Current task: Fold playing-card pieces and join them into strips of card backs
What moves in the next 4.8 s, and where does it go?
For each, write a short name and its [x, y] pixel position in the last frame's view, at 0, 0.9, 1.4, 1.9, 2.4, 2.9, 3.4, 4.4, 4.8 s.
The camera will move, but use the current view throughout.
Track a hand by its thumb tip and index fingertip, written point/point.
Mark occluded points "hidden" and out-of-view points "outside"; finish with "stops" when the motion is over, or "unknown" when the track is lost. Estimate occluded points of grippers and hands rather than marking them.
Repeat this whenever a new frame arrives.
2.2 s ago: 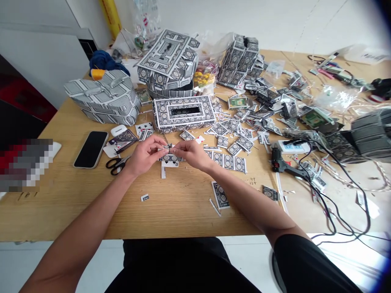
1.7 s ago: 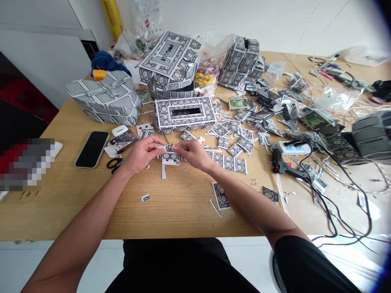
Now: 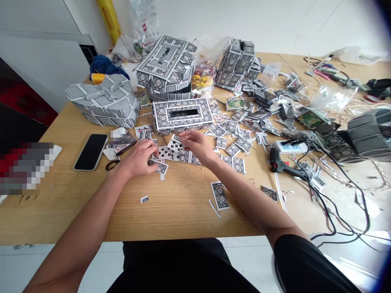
folded spade playing card: [175, 144] [177, 145] [177, 147] [177, 145] [173, 153] [183, 145] [181, 146] [175, 148] [179, 144]
narrow folded playing-card piece: [160, 166] [163, 169] [158, 152] [141, 136] [160, 152] [145, 136] [150, 144] [162, 164] [156, 151]
left hand: [157, 163]/[156, 158] [168, 170]/[158, 165] [159, 148]/[154, 149] [139, 135]/[137, 132] [164, 154]/[160, 144] [142, 143]/[140, 134] [148, 139]/[148, 138] [168, 171]/[170, 155] [161, 154]/[163, 152]
right hand: [179, 139]/[179, 137] [180, 138]/[180, 138] [179, 140]/[179, 139] [180, 138]/[179, 137] [172, 148]/[172, 147] [183, 145]/[179, 141] [176, 143]/[174, 145] [177, 148]/[174, 140] [182, 148]/[175, 138]

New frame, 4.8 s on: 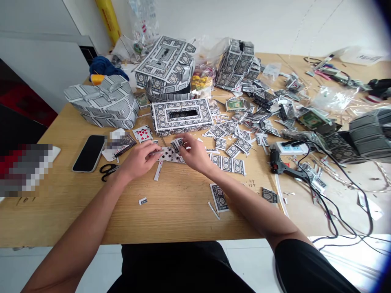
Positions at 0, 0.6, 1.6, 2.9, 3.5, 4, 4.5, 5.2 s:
folded spade playing card: [178, 145] [176, 145] [173, 149] [169, 151] [170, 152] [172, 149] stops
narrow folded playing-card piece: [155, 152] [149, 147] [152, 149] [163, 151] [164, 155] [166, 151] stops
left hand: [160, 155]/[162, 153] [159, 148]/[154, 153] [162, 152]/[156, 157] [169, 161]/[167, 156] [171, 160]/[168, 151] [168, 157]/[169, 151] [167, 154]/[167, 155] [166, 153]/[165, 155]
right hand: [181, 149]/[174, 139] [175, 151]/[172, 142] [170, 154]/[168, 146] [168, 150]/[162, 145] [166, 150]/[167, 146] [168, 147]/[171, 141] [170, 145]/[173, 143] [169, 150]/[169, 142]

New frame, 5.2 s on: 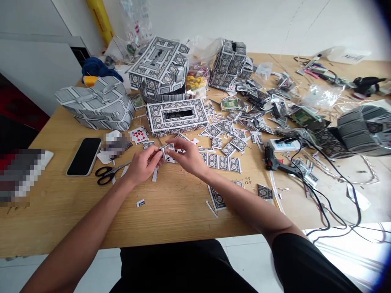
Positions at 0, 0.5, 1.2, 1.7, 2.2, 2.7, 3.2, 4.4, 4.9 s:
folded spade playing card: [169, 148] [169, 149] [167, 153] [169, 149] [179, 152] [174, 151] [169, 157] [163, 163] [162, 162]
left hand: [162, 154]/[161, 156] [162, 153]/[159, 158] [162, 154]/[159, 156] [161, 153]/[157, 155] [152, 149]/[153, 147] [151, 148]/[154, 150] [159, 159]/[163, 149] [163, 155]/[161, 157] [162, 154]/[160, 155]
right hand: [165, 151]/[166, 143] [165, 153]/[164, 145] [167, 153]/[167, 155] [171, 149]/[173, 151] [178, 156]/[177, 146] [174, 154]/[174, 150] [173, 151]/[170, 152] [164, 157]/[167, 160] [176, 143]/[179, 148]

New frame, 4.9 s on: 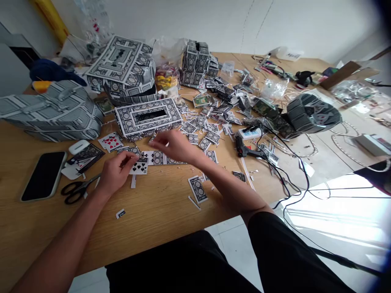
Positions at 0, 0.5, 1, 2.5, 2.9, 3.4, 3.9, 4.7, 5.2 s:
folded spade playing card: [140, 166] [141, 168] [141, 171] [138, 155] [139, 156] [134, 151] [137, 150] [134, 149] hidden
playing card with patterned back: [197, 189] [197, 189] [197, 189] [144, 169] [147, 169] [137, 162] [138, 158] [136, 156] [132, 155]
left hand: [137, 158]/[137, 160] [139, 160]/[141, 160] [144, 164]/[139, 165] [140, 162]/[138, 151] [137, 161]/[136, 154] [131, 153]/[132, 155] [133, 154]/[132, 151] [131, 153]/[130, 149] [127, 152]/[127, 149]
right hand: [149, 145]/[154, 149] [198, 189]/[191, 180] [195, 199]/[190, 182] [143, 157]/[149, 157] [147, 157]/[151, 159] [140, 150]/[146, 152] [140, 152]/[140, 146] [138, 155]/[143, 144] [137, 164]/[138, 158]

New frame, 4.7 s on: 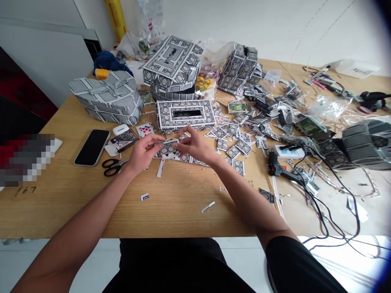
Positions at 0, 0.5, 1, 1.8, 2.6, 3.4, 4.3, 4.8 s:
right hand: [173, 147]/[177, 138] [171, 156]/[171, 150] [167, 154]/[171, 147] [169, 155]/[172, 147] [167, 148]/[172, 138] [168, 146]/[172, 143] [168, 148]/[172, 145] [170, 147]/[170, 145]

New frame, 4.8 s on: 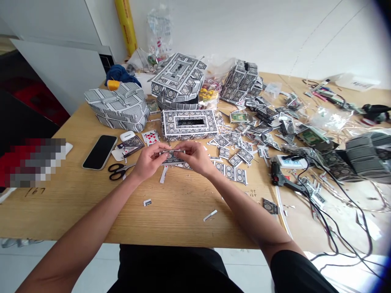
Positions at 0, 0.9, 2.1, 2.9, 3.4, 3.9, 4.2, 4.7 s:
left hand: [170, 154]/[170, 151] [165, 147]/[169, 151] [173, 152]/[170, 153] [170, 151]/[168, 154] [171, 151]/[169, 155] stops
right hand: [174, 154]/[174, 152] [181, 153]/[172, 153] [172, 152]/[171, 153] [170, 151]/[173, 155] [170, 152]/[178, 158] [170, 153]/[180, 161] [173, 148]/[182, 157] [176, 155]/[177, 157]

